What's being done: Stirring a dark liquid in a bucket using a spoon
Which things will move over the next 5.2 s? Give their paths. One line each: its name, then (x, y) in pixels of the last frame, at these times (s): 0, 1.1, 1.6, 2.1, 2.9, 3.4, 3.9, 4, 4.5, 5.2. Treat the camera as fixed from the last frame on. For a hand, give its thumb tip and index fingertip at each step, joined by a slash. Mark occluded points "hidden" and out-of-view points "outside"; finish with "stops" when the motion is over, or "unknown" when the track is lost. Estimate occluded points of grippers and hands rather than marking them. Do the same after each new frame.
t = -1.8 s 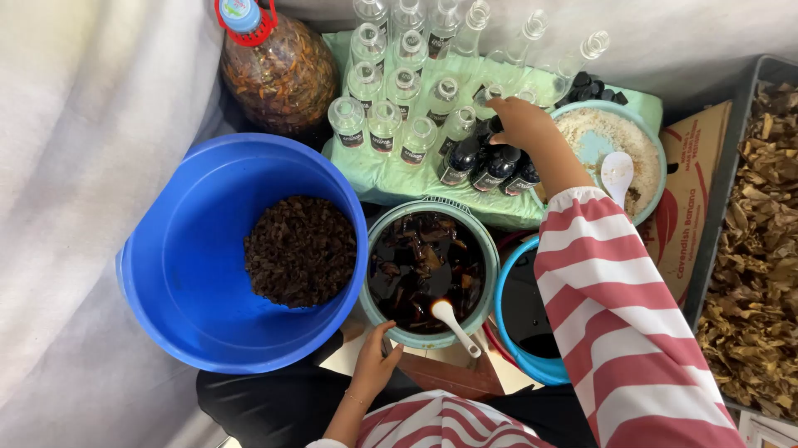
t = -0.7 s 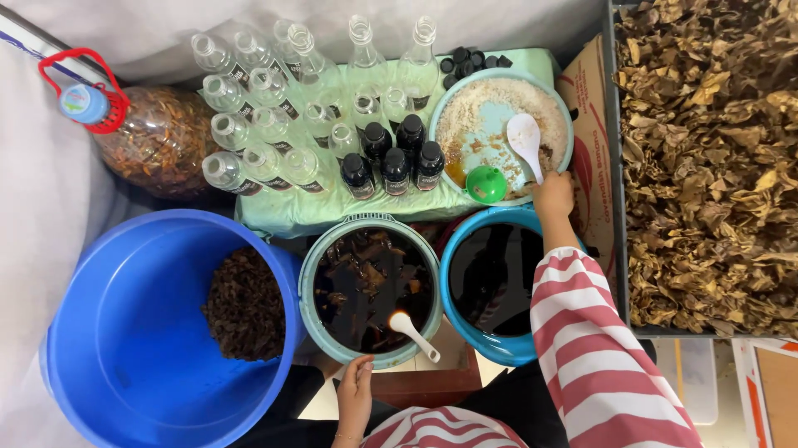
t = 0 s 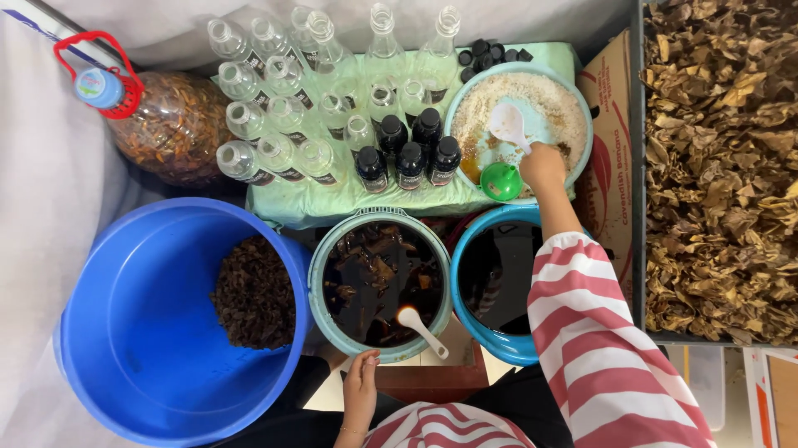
white flat rice paddle: (510, 128) (453, 237) (401, 268) (424, 264) (552, 137) (542, 145) (537, 156) stops
white plastic ladle: (420, 330) (420, 330) (420, 330) (420, 330) (420, 330) (420, 330) (424, 322) (423, 321) (383, 308) (417, 280)
left hand: (370, 357)/(379, 354) (339, 350)/(341, 345) (341, 349)/(346, 347) (343, 349)/(348, 346) (335, 352)/(343, 348) (335, 348)/(341, 345) (357, 342)/(339, 342) (361, 342)/(342, 340) (357, 329)/(339, 325) (355, 330)/(338, 327)
right hand: (531, 158)/(529, 158) (488, 272)/(491, 267) (434, 304)/(439, 293) (462, 298)/(467, 295) (562, 168)/(560, 173) (546, 185)/(569, 169) (431, 351)/(443, 327) (437, 338)/(439, 325) (411, 315)/(394, 303) (433, 294)/(434, 289)

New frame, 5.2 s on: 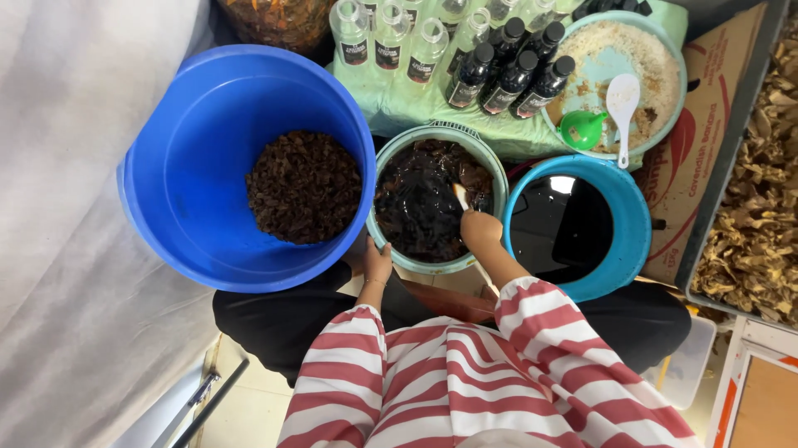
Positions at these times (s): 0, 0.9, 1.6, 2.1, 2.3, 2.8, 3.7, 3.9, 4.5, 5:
white plastic ladle: (464, 204) (454, 173) (421, 224) (440, 210) (459, 180) (468, 219) (427, 223) (451, 205) (436, 195) (442, 195)
right hand: (472, 223)/(473, 221) (471, 188)/(468, 180) (444, 248)/(434, 233) (452, 219)/(447, 208) (472, 193)/(471, 189) (476, 239)/(476, 241) (446, 241)/(437, 229) (463, 217)/(462, 210) (452, 213)/(445, 202) (462, 213)/(455, 200)

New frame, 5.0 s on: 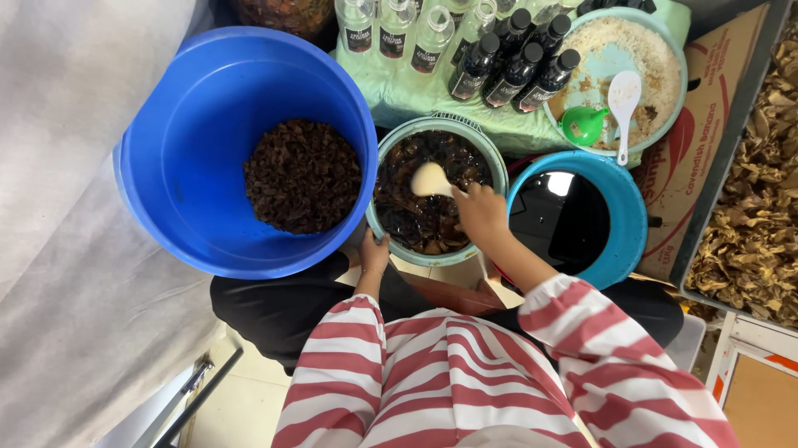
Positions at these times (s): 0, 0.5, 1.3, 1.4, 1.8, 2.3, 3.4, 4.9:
white plastic ladle: (443, 187) (450, 169) (472, 232) (463, 232) (429, 206) (458, 157) (430, 198) (435, 226)
right hand: (462, 206)/(455, 192) (461, 174)/(462, 175) (492, 249)/(482, 243) (481, 248)/(471, 240) (451, 218)/(437, 207) (473, 170)/(469, 168) (455, 225)/(441, 207) (458, 247)/(452, 242)

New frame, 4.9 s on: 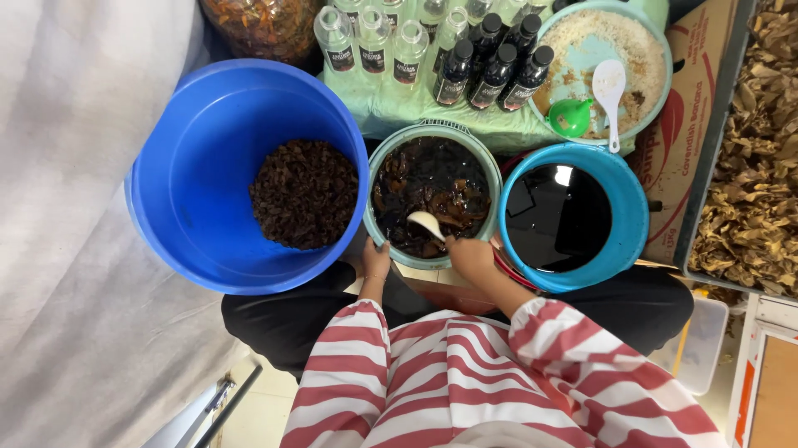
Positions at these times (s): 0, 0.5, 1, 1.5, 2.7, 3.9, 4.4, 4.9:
white plastic ladle: (434, 229) (447, 179) (441, 223) (446, 176) (452, 212) (425, 187) (438, 205) (438, 226)
right hand: (458, 247)/(453, 243) (462, 194)/(462, 192) (462, 239)/(460, 236) (463, 195)/(462, 197) (463, 228)/(470, 232) (437, 209)/(442, 204) (453, 223)/(454, 218) (456, 243)/(456, 242)

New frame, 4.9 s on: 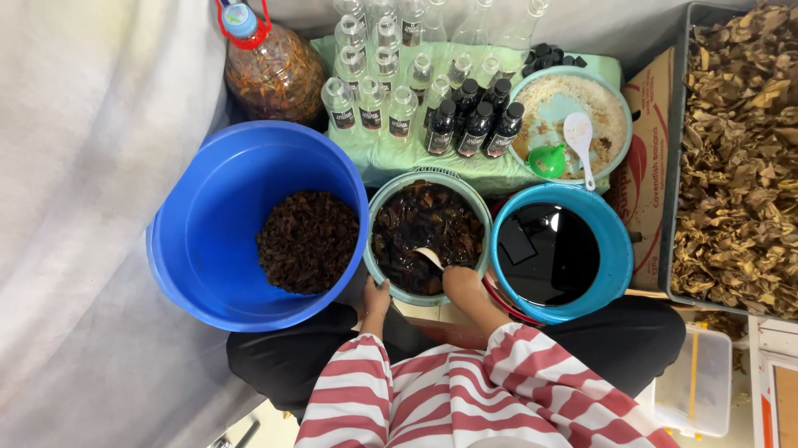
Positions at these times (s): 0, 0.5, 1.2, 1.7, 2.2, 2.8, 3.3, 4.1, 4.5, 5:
white plastic ladle: (436, 261) (430, 256) (440, 195) (430, 238) (453, 238) (430, 232) (441, 247) (454, 239) (455, 241) (476, 230)
right hand: (454, 277)/(454, 277) (449, 275)/(448, 271) (455, 211)/(456, 216) (449, 254)/(442, 241) (465, 248)/(471, 255) (444, 252)/(445, 250) (452, 261)/(452, 261) (466, 251)/(469, 255) (465, 249)/(464, 252) (490, 248)/(485, 251)

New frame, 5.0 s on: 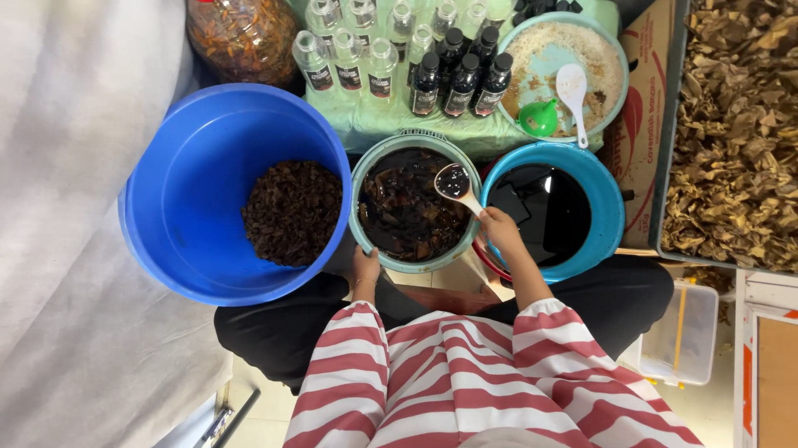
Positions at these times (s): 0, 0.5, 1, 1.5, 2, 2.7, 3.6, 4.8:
white plastic ladle: (465, 195) (545, 211) (519, 181) (441, 203) (439, 197) (541, 207) (432, 197) (485, 181)
right hand: (480, 213)/(475, 217) (548, 228)/(550, 228) (529, 217)/(527, 198) (449, 210)/(455, 213) (450, 206)/(451, 210) (545, 227)/(542, 227) (443, 207)/(449, 208) (500, 199)/(498, 198)

